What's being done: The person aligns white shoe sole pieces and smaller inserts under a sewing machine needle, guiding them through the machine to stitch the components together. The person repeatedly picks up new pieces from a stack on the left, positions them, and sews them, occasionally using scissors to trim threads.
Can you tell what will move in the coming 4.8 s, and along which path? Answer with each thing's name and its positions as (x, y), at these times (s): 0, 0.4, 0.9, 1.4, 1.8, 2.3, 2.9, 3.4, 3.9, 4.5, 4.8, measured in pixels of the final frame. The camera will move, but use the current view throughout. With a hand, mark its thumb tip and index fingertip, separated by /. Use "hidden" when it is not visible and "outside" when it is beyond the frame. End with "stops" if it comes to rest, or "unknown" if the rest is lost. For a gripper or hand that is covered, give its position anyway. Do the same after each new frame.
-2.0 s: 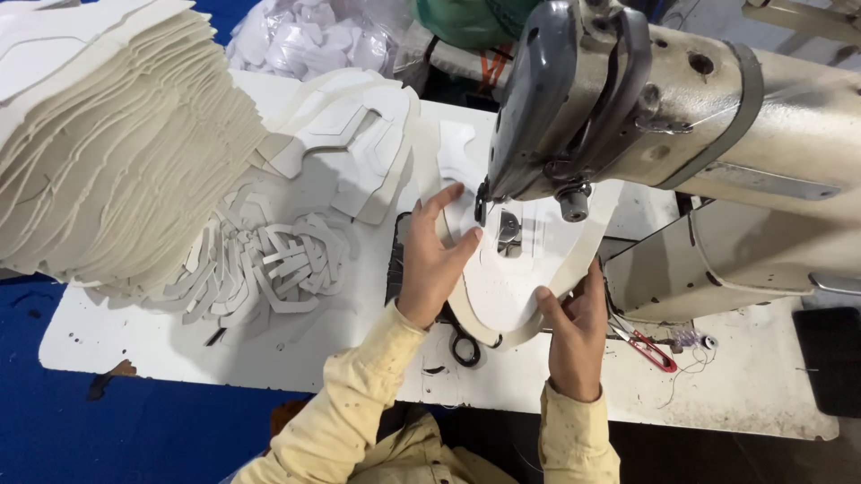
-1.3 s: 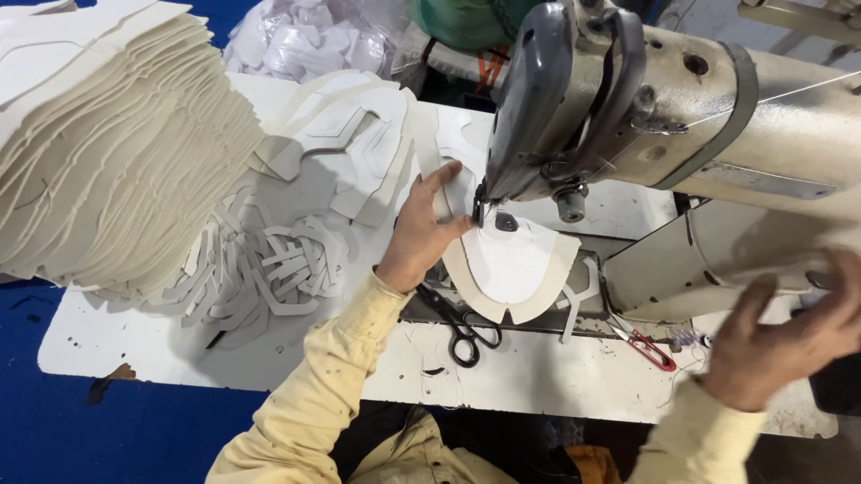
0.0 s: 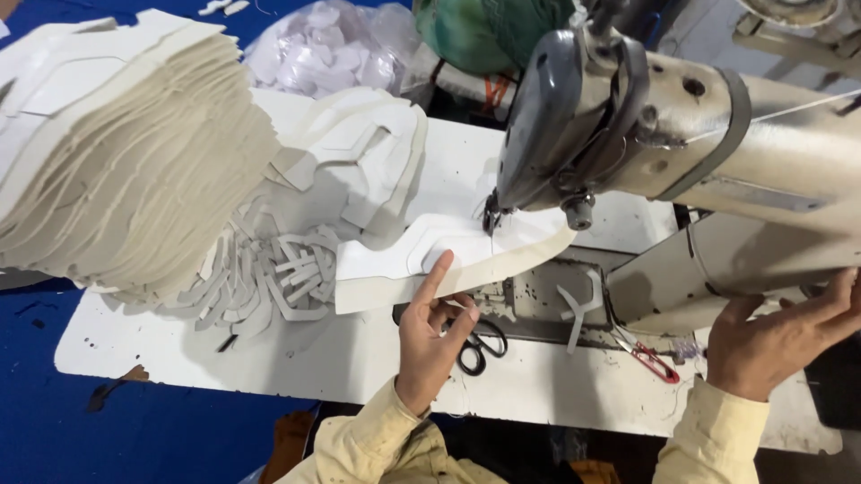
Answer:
white shoe upper panel: (457, 249) (451, 255) (469, 228) (492, 255) (507, 250) (502, 268) (502, 257) (498, 240) (511, 245) (499, 243) (489, 252)
left hand: (476, 314)/(450, 255) (470, 309)/(447, 255) (452, 314)/(466, 296) (470, 285)/(461, 269) (482, 300)/(478, 297) (486, 276)/(478, 255) (480, 273)/(482, 249) (482, 242)/(479, 222) (488, 227)/(484, 209) (459, 260)/(451, 233) (375, 57)/(457, 34)
right hand: (762, 307)/(845, 278) (751, 323)/(818, 300) (776, 298)/(843, 279) (756, 312)/(832, 275) (576, 335)/(565, 331) (548, 315)/(527, 300) (521, 298)/(515, 293) (524, 269)/(518, 268) (523, 263)/(517, 264) (552, 304)/(516, 311) (551, 315)/(525, 331)

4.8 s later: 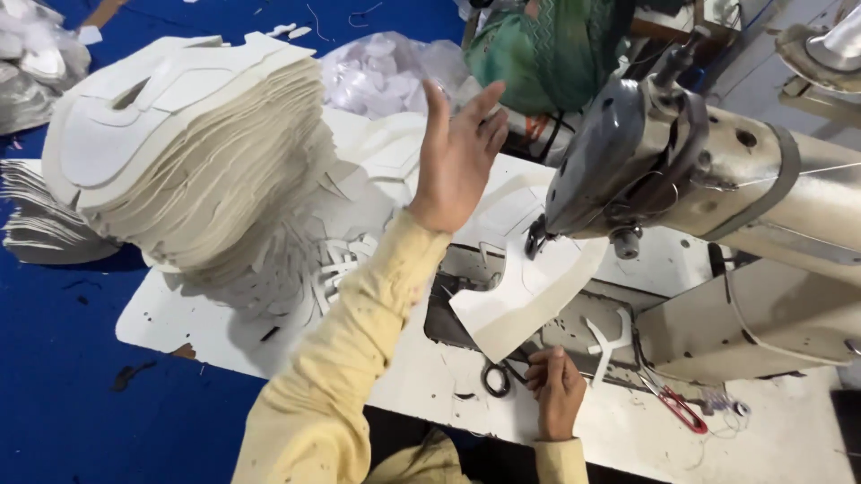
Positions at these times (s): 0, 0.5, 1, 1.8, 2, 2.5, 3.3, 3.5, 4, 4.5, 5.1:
left hand: (429, 100)/(497, 86) (405, 349)/(398, 378) (420, 366)/(410, 388) (435, 379)/(416, 400) (435, 379)/(415, 398) (438, 380)/(418, 398) (441, 380)/(419, 397) (441, 381)/(419, 399) (386, 321)/(403, 344) (496, 316)/(470, 273) (503, 302)/(488, 269)
right hand: (559, 347)/(532, 361) (544, 360)/(518, 379) (531, 362)/(506, 387) (524, 368)/(511, 395) (525, 367)/(509, 395) (529, 364)/(510, 389) (529, 363)/(510, 385) (528, 362)/(509, 385) (528, 361)/(510, 384) (547, 350)/(537, 349) (535, 283)/(541, 254)

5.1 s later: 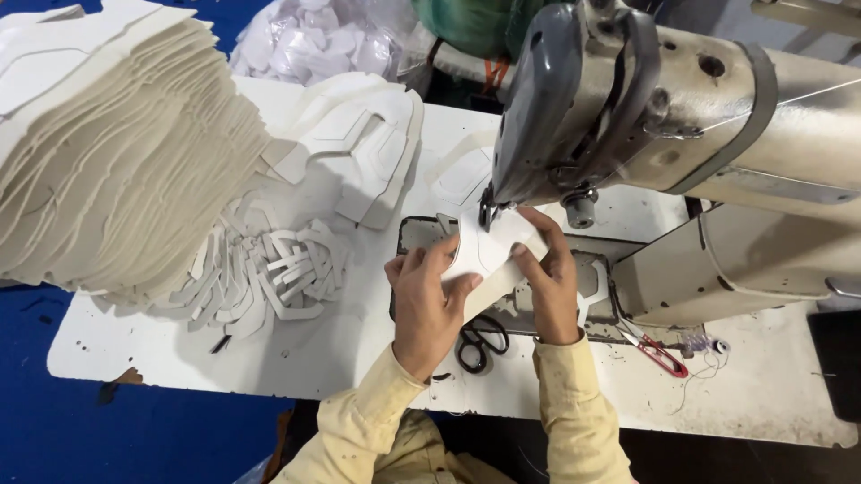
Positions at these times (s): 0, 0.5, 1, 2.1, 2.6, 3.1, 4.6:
white shoe upper panel: (487, 235) (488, 230) (487, 223) (462, 223) stops
white shoe upper panel: (67, 51) (67, 51) (67, 51) hidden hidden (107, 231) (466, 344)
left hand: (480, 276)/(460, 241) (473, 258)/(461, 223) (475, 223)/(474, 192) unknown
right hand: (516, 249)/(522, 214) (518, 238)/(525, 215) (521, 239)/(544, 213) (752, 291)/(693, 208) (597, 383)/(548, 332) (446, 392)/(403, 377) (469, 380)/(475, 353)

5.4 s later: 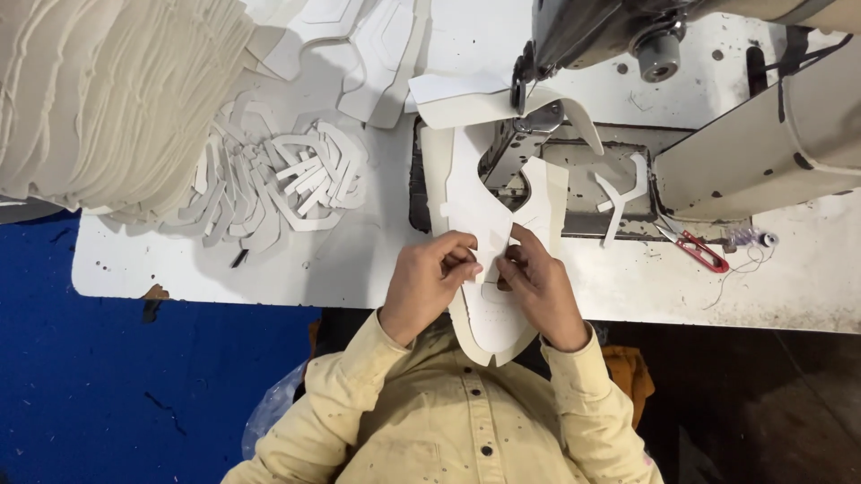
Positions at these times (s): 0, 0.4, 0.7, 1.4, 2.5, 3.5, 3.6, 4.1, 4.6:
white shoe upper panel: (491, 242) (491, 242) (493, 242) (489, 246) (494, 242) (495, 231) (499, 225) (485, 183) (479, 165)
small white Y-shaped insert: (484, 242) (486, 242) (488, 242) (479, 249) (485, 252) (512, 218) (517, 207) (512, 157) (501, 131)
left hand: (480, 269)/(475, 247) (482, 267)/(477, 249) (481, 265)/(475, 248) (453, 256)/(439, 226) (462, 243)/(465, 234) (518, 199)/(514, 164) (516, 188)/(513, 151) (514, 140)/(518, 107) (507, 119)/(523, 81)
right hand: (498, 263)/(502, 226) (497, 260)/(499, 225) (499, 262)/(501, 223) (483, 300)/(503, 245) (477, 306)/(506, 262) (514, 237)/(504, 241) (513, 227)/(503, 231) (512, 178)/(498, 186) (498, 149)/(488, 171)

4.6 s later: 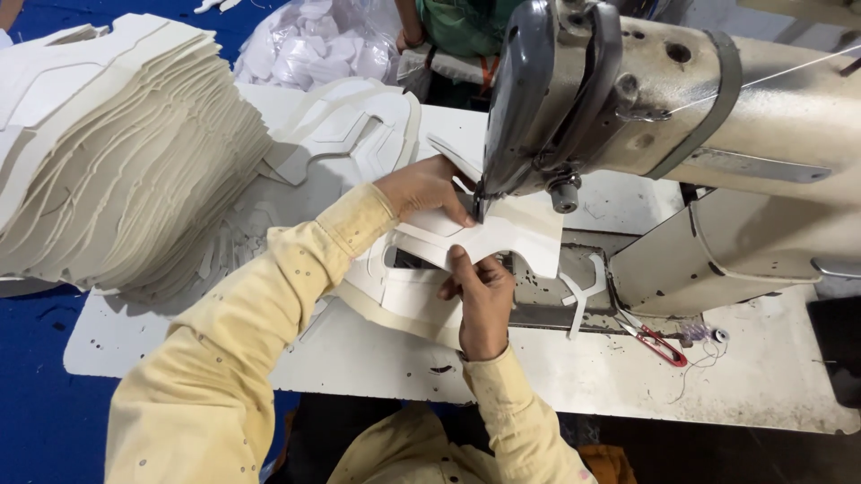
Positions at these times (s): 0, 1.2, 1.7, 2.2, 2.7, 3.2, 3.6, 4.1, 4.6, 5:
white shoe upper panel: (451, 152) (451, 152) (451, 152) (451, 152) (351, 191) (343, 173) (273, 210) (312, 212) (337, 86) (337, 149)
white shoe upper panel: (444, 262) (452, 279) (492, 273) (490, 270) (490, 267) (490, 267) (490, 267) (490, 267) (490, 267) (502, 269)
small white Y-shaped insert: (460, 237) (471, 241) stops
black scissors: (393, 268) (393, 268) (410, 292) (425, 315) (439, 335) (447, 346) (418, 299) (387, 283) (440, 319) (442, 324)
left hand: (466, 227)/(481, 196) (466, 229)/(459, 199) (470, 243)/(448, 210) (463, 246)/(441, 218) (427, 224)/(401, 194) (392, 193)/(388, 174) (370, 205)/(350, 196) (365, 208)/(339, 204) (407, 169)/(373, 115) (472, 242)/(449, 196)
right hand: (458, 251)/(451, 267) (504, 355)/(516, 318) (552, 337)/(562, 314) (468, 358)/(472, 332) (470, 374)/(471, 361) (447, 375)/(455, 367) (411, 333)/(439, 300) (378, 317)/(402, 303) (493, 334)/(498, 306) (520, 322)/(543, 287)

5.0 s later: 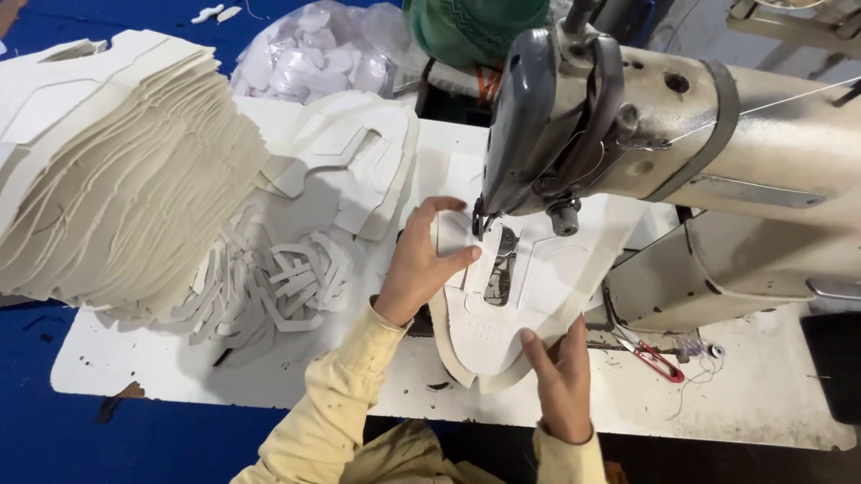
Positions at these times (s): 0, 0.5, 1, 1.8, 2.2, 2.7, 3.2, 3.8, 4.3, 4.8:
white shoe upper panel: (509, 276) (508, 266) (510, 265) (505, 250) (504, 246) (484, 234) (435, 273) (472, 269) (478, 267) (481, 253)
small white Y-shaped insert: (479, 249) (485, 240) (486, 240) (478, 230) (475, 228) (451, 218) (425, 259) (468, 268) (471, 274) (479, 257)
left hand: (479, 248)/(455, 201) (476, 239)/(465, 204) (473, 246)/(459, 206) (473, 252)/(461, 212) (472, 242)/(459, 201) (468, 241)/(450, 200) (470, 340)/(441, 279) (453, 287)/(445, 276) (457, 289)/(457, 262) (469, 260)/(462, 237)
right hand: (526, 330)/(549, 293) (541, 310)/(568, 261) (539, 299)/(570, 255) (539, 292)/(573, 250) (538, 281)/(562, 246) (754, 295)/(823, 269) (735, 301)/(795, 274) (594, 316)/(590, 294) (508, 316)/(496, 319) (517, 284)/(507, 289)

